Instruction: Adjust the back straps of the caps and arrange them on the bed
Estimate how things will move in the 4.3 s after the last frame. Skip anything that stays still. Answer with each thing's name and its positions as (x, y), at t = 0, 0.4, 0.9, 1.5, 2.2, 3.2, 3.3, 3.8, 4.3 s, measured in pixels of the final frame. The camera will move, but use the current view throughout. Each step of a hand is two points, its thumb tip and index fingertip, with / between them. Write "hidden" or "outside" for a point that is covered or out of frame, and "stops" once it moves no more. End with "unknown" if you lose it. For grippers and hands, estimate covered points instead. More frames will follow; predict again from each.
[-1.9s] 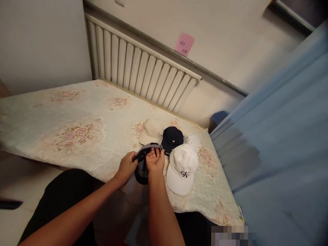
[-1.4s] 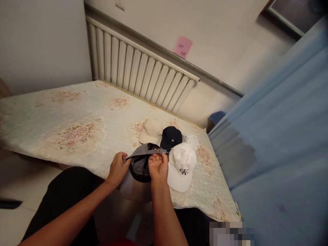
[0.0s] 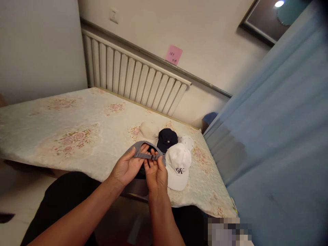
grey baseball cap with white lettering: (143, 163) (143, 165) (140, 170) (142, 173) (138, 173) (137, 172) (136, 171) (134, 173) (142, 167)
left hand: (137, 147)/(143, 144) (150, 157)/(150, 156) (147, 155)/(144, 156) (150, 167)/(151, 160) (148, 167)/(149, 162) (145, 157)/(147, 158) (145, 157)/(146, 157) (146, 164)/(147, 162) (133, 152)/(139, 149)
right hand: (160, 155)/(157, 153) (155, 156)/(152, 154) (154, 168)/(154, 166) (154, 165)/(153, 163) (150, 166)/(150, 167) (143, 174)/(140, 171) (143, 173)/(141, 167) (154, 162)/(148, 156) (154, 160)/(150, 156)

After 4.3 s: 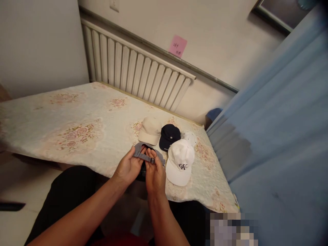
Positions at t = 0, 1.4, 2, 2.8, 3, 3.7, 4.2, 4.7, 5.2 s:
grey baseball cap with white lettering: (145, 163) (149, 150) (152, 150) (155, 154) (148, 151) (145, 152) (146, 152) (150, 154) (146, 165)
left hand: (136, 147)/(141, 144) (145, 148)/(149, 141) (142, 145)/(147, 137) (136, 145)/(143, 141) (131, 142)/(138, 136) (136, 144)/(141, 137) (148, 153)/(151, 143) (135, 152)/(140, 141) (132, 149)/(137, 150)
right hand: (157, 156)/(153, 151) (168, 153)/(164, 146) (166, 154)/(160, 147) (162, 154)/(162, 148) (165, 154)/(166, 149) (163, 155)/(162, 148) (156, 155)/(154, 147) (167, 156)/(161, 151) (167, 157)/(160, 155)

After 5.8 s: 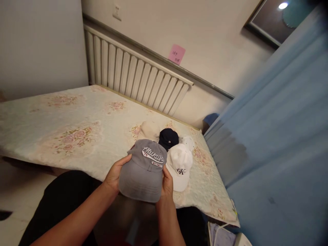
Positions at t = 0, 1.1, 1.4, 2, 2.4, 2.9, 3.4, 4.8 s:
grey baseball cap with white lettering: (143, 169) (136, 179) (137, 187) (139, 191) (140, 190) (156, 149) (152, 156) (153, 157)
left hand: (134, 159)/(141, 156) (126, 160)/(135, 158) (128, 162)/(138, 161) (133, 171)/(139, 168) (136, 171)/(138, 170) (150, 139)/(149, 138) (143, 149)/(142, 149) (142, 163)/(139, 159)
right hand: (161, 164)/(156, 160) (154, 190)/(152, 176) (159, 189)/(154, 176) (159, 185)/(156, 175) (160, 186)/(158, 176) (167, 156)/(165, 154) (161, 167)/(163, 163) unknown

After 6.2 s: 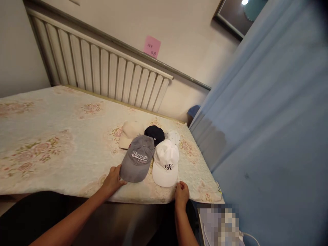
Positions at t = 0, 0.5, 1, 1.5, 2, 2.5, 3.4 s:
left hand: (125, 181)/(123, 166) (126, 180)/(123, 166) (127, 179)/(123, 166) (126, 179)/(122, 166) (123, 181)/(122, 172) (130, 173)/(130, 160) (125, 166)/(125, 146)
right hand: (179, 184)/(179, 182) (176, 182)/(176, 177) (169, 186)/(175, 176) (168, 186)/(174, 177) (169, 188)/(173, 180) (159, 181)/(159, 175) (152, 166)/(158, 151)

